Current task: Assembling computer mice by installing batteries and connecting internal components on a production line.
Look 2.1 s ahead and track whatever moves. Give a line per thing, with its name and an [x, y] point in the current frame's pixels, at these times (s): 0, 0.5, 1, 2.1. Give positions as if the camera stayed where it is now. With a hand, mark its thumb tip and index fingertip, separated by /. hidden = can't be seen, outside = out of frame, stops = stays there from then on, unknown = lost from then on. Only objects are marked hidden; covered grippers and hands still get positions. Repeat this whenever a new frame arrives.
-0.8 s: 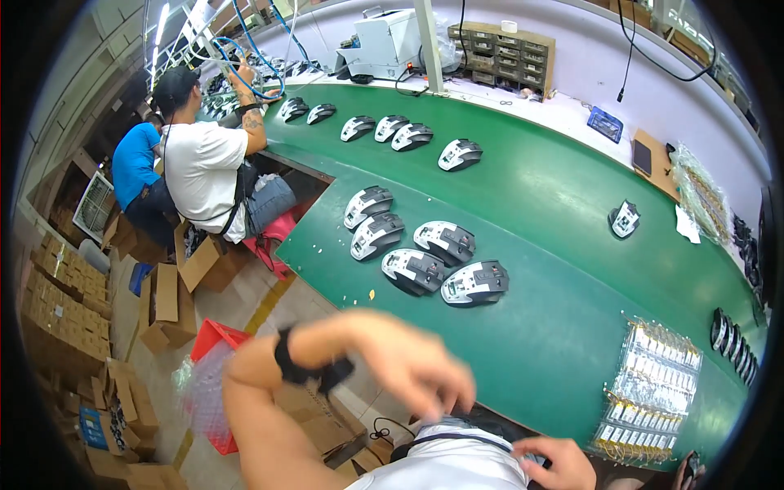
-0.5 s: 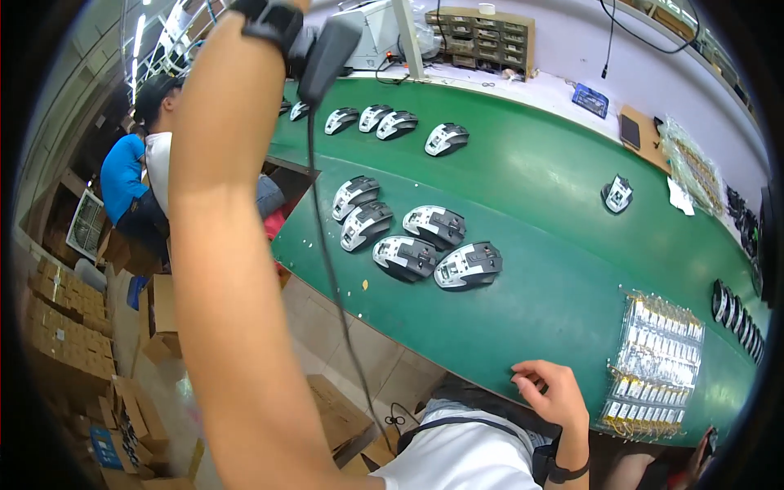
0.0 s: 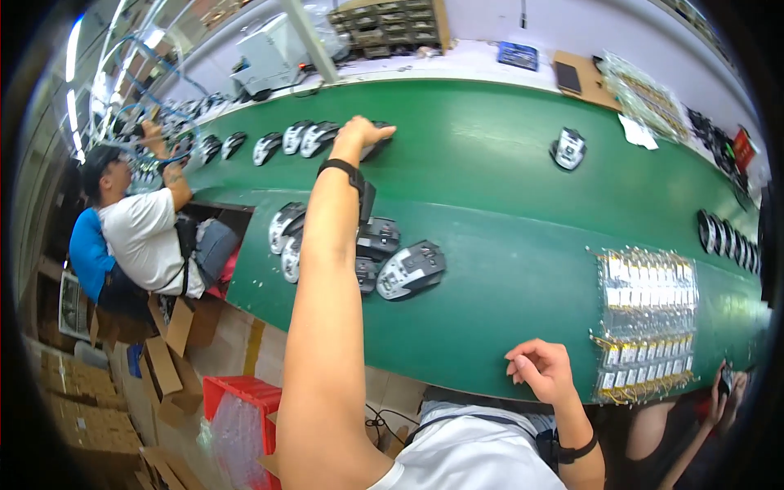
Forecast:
black and silver computer mouse shell: [374, 141] [413, 256] [494, 316] [480, 319]
left hand: [393, 134]/[363, 123] [487, 292]/[483, 217] [538, 308]/[548, 305] [518, 305]/[533, 305]
right hand: [518, 358]/[510, 357] [585, 361]/[589, 349] [632, 362]/[637, 348] [683, 383]/[679, 373]

